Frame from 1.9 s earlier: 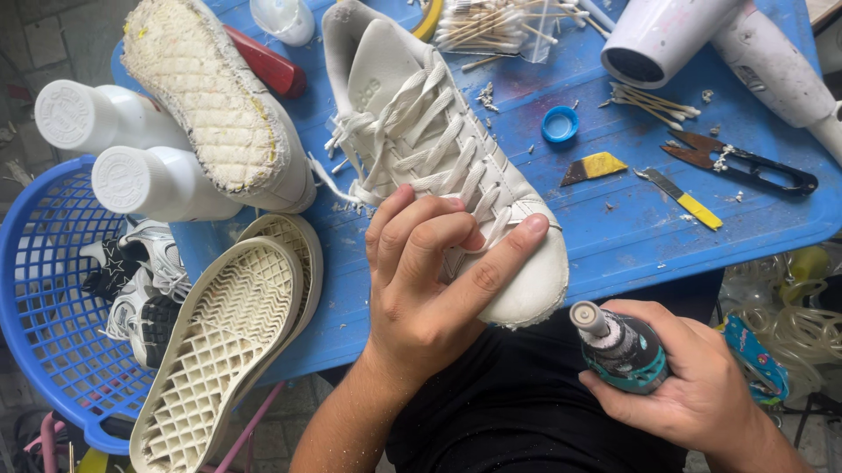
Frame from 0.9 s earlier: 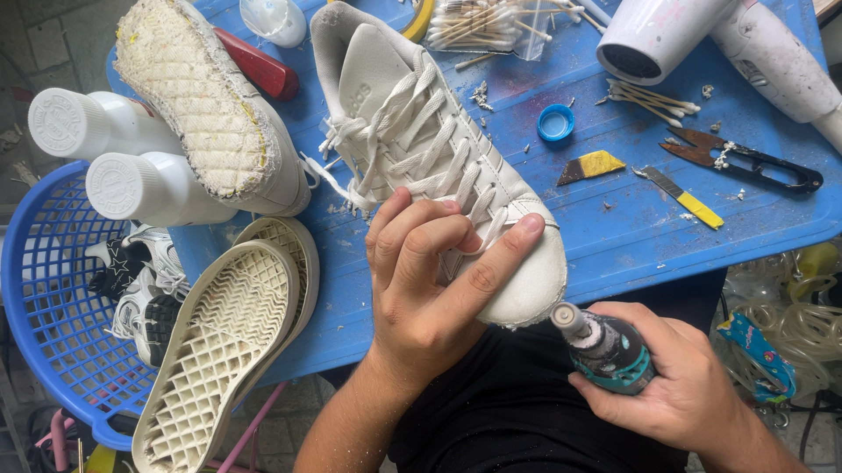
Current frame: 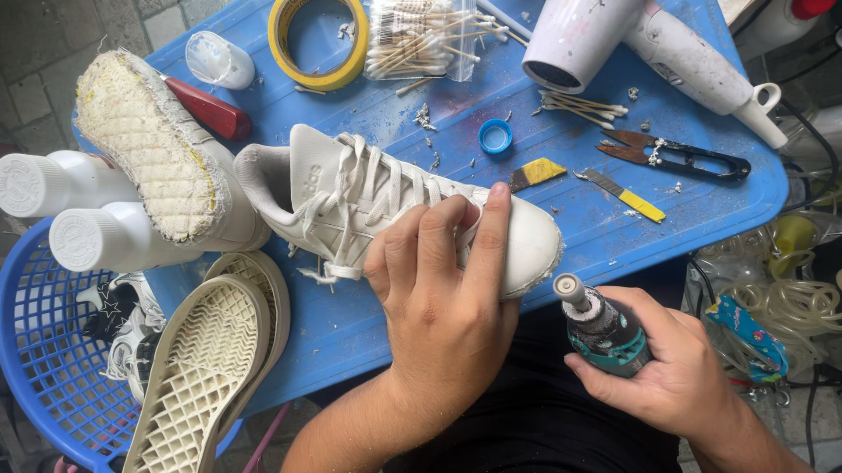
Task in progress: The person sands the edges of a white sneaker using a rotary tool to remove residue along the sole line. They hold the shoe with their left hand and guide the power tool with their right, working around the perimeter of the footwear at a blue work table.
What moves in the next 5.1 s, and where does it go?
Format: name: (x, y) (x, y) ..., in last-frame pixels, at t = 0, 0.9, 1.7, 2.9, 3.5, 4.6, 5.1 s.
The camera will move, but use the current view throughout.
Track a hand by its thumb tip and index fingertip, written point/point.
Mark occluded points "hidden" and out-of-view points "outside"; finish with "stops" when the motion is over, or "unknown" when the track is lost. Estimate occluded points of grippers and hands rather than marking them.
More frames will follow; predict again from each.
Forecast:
white lace-up sneaker: (399, 217) (401, 211) (401, 212) (402, 196) (403, 215) stops
left hand: (501, 265)/(499, 190) (503, 263)/(501, 190) (503, 264)/(505, 191) (502, 251)/(505, 200) (506, 264)/(511, 221) (521, 292)/(523, 274) (521, 285)/(527, 270)
right hand: (571, 363)/(584, 301) (564, 360)/(577, 299) (563, 363)/(576, 304) (568, 357)/(582, 299) (564, 364)/(574, 310) (563, 379)/(576, 316) (567, 375)/(579, 316)

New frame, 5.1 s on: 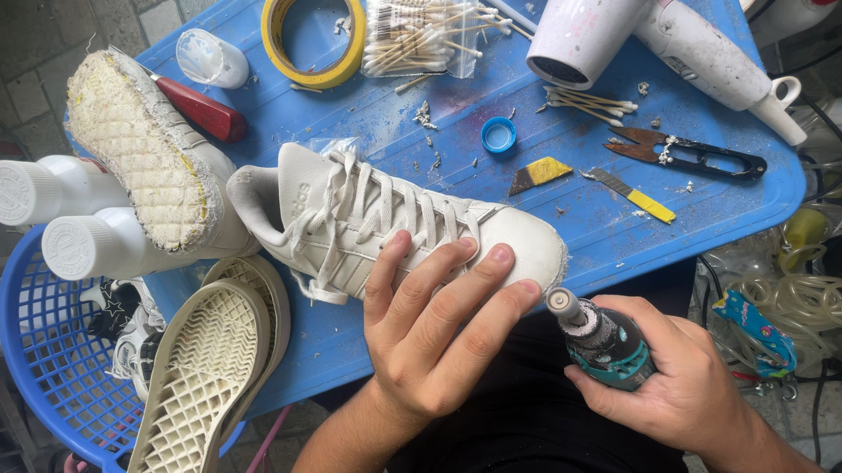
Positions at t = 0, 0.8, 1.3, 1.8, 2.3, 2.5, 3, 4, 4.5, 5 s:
white lace-up sneaker: (396, 229) (402, 223) (402, 201) (396, 307) (397, 300) (399, 299) stops
teal and black rotary tool: (605, 343) (597, 345) (609, 341) (632, 346) (607, 348) (597, 335) (596, 337) (589, 339) stops
left hand: (524, 293)/(529, 280) (514, 279)/(517, 259) (525, 256)/(503, 197) (473, 306)/(486, 234) (445, 312)/(457, 239) (442, 304)/(456, 229) (453, 295)/(460, 234) stops
right hand: (573, 378)/(586, 317) (570, 381)/(580, 320) (573, 374)/(583, 314) (596, 378)/(605, 319) (583, 386)/(585, 318) (576, 370)/(584, 312) (574, 372)/(580, 309) (569, 377)/(575, 316) (570, 371)/(577, 312) (569, 378)/(574, 321)

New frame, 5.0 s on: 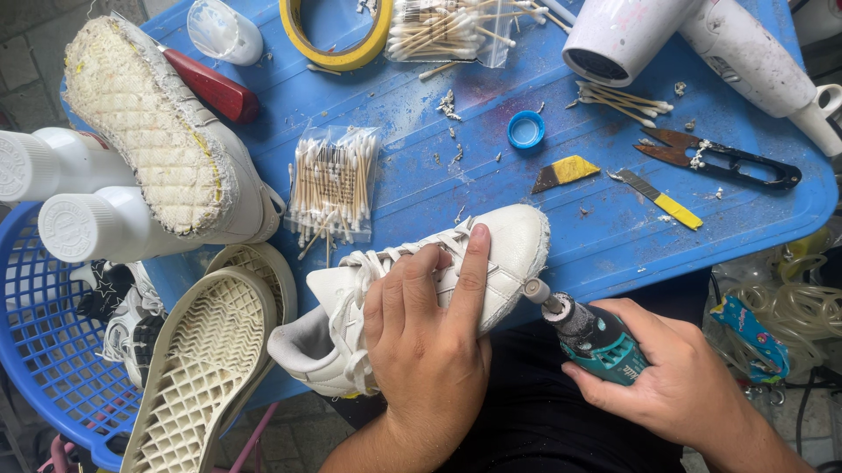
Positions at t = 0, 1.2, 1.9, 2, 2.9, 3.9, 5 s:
left hand: (459, 294)/(476, 230) (470, 290)/(477, 233) (470, 288)/(477, 234) (470, 288)/(477, 234) (468, 299)/(473, 231) (465, 300)/(470, 229) (394, 354)/(333, 300)

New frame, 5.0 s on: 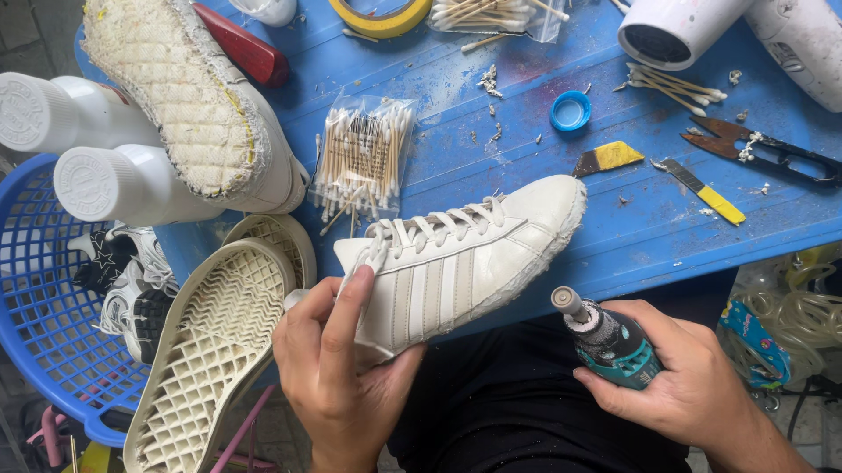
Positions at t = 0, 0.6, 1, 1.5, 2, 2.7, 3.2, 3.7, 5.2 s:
white lace-up sneaker: (441, 269) (401, 306) (425, 251) stops
teal and black rotary tool: (610, 343) (633, 346) (614, 323) (607, 308) (583, 333) (581, 328) (561, 344) (561, 344) (578, 331)
left hand: (414, 332)/(363, 270) (385, 355)/(316, 355) (426, 313)/(380, 260) (429, 316)/(390, 269) stops
right hand: (581, 381)/(589, 318) (595, 377)/(612, 314) (583, 358)/(601, 295) (576, 349)/(593, 289) (561, 375)/(568, 311) (557, 367)/(568, 305) (542, 385)/(547, 325) (540, 382)/(549, 322) (554, 373)/(563, 308)

